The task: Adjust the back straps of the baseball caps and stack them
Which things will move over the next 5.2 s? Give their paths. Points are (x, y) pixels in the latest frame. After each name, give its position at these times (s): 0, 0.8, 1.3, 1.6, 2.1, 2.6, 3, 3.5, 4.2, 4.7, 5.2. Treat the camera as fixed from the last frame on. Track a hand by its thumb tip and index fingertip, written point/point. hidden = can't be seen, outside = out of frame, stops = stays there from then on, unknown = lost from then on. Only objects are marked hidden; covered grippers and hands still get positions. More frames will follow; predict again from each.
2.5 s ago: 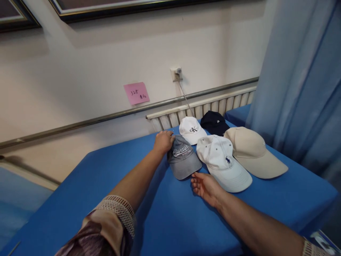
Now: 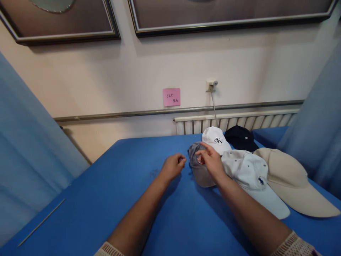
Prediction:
gray 'Always' baseball cap: (199, 165) (199, 165) (199, 165) (199, 165) (202, 164) (187, 163) (185, 169) (193, 167) (202, 165) stops
left hand: (185, 160)/(186, 162) (176, 147)/(162, 128) (177, 148)/(166, 130) (178, 149)/(166, 131) (180, 172)/(177, 157) (166, 161)/(174, 164) (164, 160)/(169, 159) (185, 175)/(182, 167) (186, 176)/(188, 169) (189, 180)/(190, 173) (188, 178)/(187, 172)

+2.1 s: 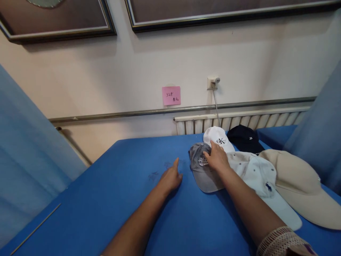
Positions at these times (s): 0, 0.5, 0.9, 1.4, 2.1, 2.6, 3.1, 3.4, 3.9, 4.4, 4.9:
gray 'Always' baseball cap: (204, 167) (185, 168) (184, 175) (191, 173) (203, 170) stops
left hand: (181, 175)/(178, 159) (166, 164)/(174, 166) (164, 164)/(169, 162) (186, 180)/(183, 171) (187, 180)/(190, 173) (190, 184)/(191, 177) (189, 183)/(189, 176) (187, 182)/(188, 177) (188, 182)/(190, 175) (182, 176)/(184, 176) (184, 182)/(188, 180)
right hand: (206, 151)/(210, 142) (200, 156)/(197, 156) (204, 161)/(201, 162) (195, 169)/(191, 162) (189, 177)/(192, 176) (190, 178)/(191, 181) (189, 176)/(191, 179) (188, 180)/(190, 176) (190, 180)/(187, 174) (190, 183)/(186, 178) (189, 182)/(187, 177)

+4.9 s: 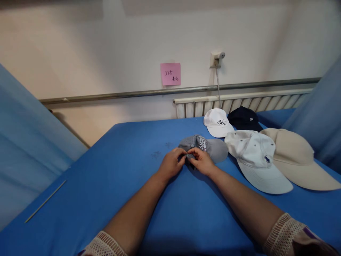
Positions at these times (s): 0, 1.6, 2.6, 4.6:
gray 'Always' baseball cap: (203, 147) (202, 148) (194, 153) (145, 150)
left hand: (185, 158)/(188, 156) (185, 157)/(186, 157) (180, 156)/(182, 153) (131, 152)/(132, 149)
right hand: (189, 158)/(187, 154) (189, 158)/(188, 152) (202, 144)/(201, 143) (195, 153)/(194, 148)

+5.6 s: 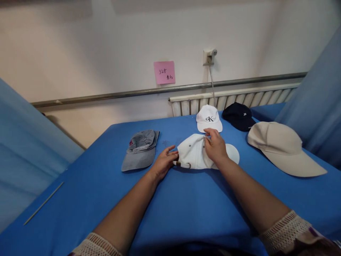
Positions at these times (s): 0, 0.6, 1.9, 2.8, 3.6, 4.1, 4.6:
left hand: (180, 154)/(177, 146) (175, 153)/(174, 149) (186, 165)/(187, 156) (187, 166)/(183, 165) (179, 163)/(181, 154) (180, 160)/(180, 156) (168, 155)/(171, 153)
right hand: (206, 138)/(203, 130) (187, 162)/(183, 159) (184, 159)/(182, 156) (182, 159)/(183, 158) (181, 164)/(179, 159) (183, 162)/(181, 156) (186, 159)/(187, 157)

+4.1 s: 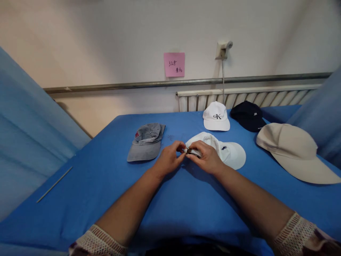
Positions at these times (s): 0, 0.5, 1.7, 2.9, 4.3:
pale blue polo-logo cap: (215, 150) (213, 149) (200, 131) (146, 135) (147, 140)
white CK baseball cap: (216, 116) (216, 116) (216, 116) (216, 116) (207, 132)
left hand: (186, 154)/(186, 150) (174, 149)/(177, 147) (161, 138)/(154, 128) (133, 152)/(132, 149) (183, 141)/(181, 140)
right hand: (189, 156)/(188, 151) (192, 153)/(193, 152) (227, 126)/(226, 126) (197, 146)/(199, 144) (229, 133)/(229, 129)

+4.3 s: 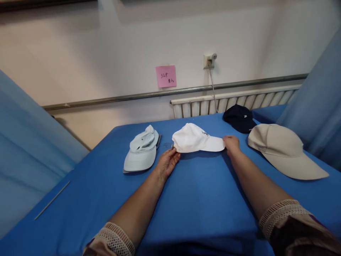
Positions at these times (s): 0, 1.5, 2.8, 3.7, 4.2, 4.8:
white CK baseball cap: (195, 139) (201, 148) (196, 154) (195, 127) (152, 120) (140, 149)
left hand: (177, 149)/(176, 147) (184, 151)/(185, 154) (170, 154)/(174, 154) (181, 151)/(180, 150) (146, 142)/(146, 139) (123, 168)/(116, 166)
right hand: (221, 137)/(222, 133) (186, 160)/(188, 157) (214, 138)/(216, 137) (203, 143)/(204, 141) (188, 157)/(189, 158) (193, 152)/(193, 153)

